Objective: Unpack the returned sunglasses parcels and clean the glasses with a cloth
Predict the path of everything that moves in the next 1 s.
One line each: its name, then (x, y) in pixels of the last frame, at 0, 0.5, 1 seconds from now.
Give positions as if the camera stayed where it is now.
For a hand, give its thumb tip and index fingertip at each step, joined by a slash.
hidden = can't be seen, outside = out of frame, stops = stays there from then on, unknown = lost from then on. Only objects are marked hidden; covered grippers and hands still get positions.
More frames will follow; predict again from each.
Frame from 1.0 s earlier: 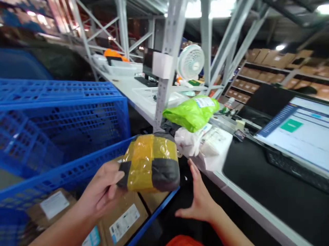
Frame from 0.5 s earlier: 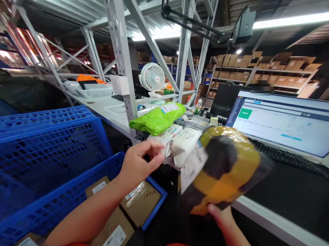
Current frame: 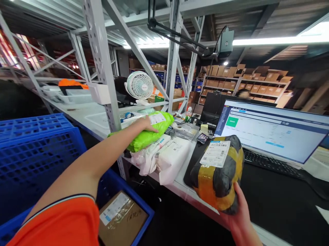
black parcel with yellow tape: (218, 172) (214, 157) (183, 135)
green plastic mailer: (148, 131) (139, 125) (135, 133)
left hand: (159, 131)/(149, 115) (141, 121)/(138, 112) (144, 128)/(140, 117)
right hand: (232, 180)/(221, 175) (225, 159)/(220, 158) (192, 138)/(187, 137)

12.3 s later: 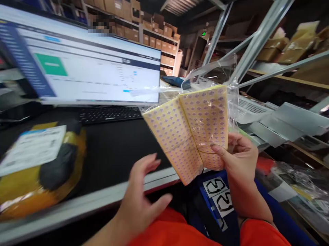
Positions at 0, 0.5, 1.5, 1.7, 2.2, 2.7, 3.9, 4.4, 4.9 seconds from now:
clear bag of dotted sticker sheets: (190, 130) (156, 191) outside outside (235, 243) (244, 227) outside (266, 221) (276, 224)
left hand: (167, 169)/(162, 153) (161, 235)/(165, 200) outside/(193, 227) outside/(205, 231) outside/(226, 239) outside/(241, 237) outside unknown
right hand: (210, 146)/(219, 136) (188, 183)/(183, 165) (238, 241)/(224, 227) (252, 244)/(232, 224) outside/(238, 216) outside/(254, 215) outside (269, 238)/(263, 212) (283, 237)/(275, 205)

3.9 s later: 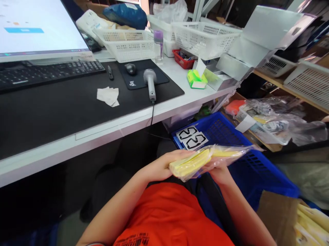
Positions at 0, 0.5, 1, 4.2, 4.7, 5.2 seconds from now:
clear bag of dotted sticker sheets: (206, 161) (203, 145) (218, 146) hidden hidden hidden
gray barcode scanner: (151, 83) (151, 83) (151, 83) hidden hidden (137, 77)
right hand: (201, 168)/(199, 164) (201, 155)/(203, 138) (219, 152)/(221, 132) unknown

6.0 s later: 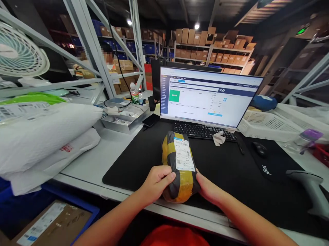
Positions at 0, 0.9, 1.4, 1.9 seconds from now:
black parcel with yellow tape: (178, 166) (190, 152) (175, 137) (179, 139)
gray barcode scanner: (310, 188) (310, 188) (299, 175) (288, 162)
left hand: (175, 173)/(161, 184) (189, 164)/(190, 148) (176, 149)/(167, 136) (179, 151)/(167, 137)

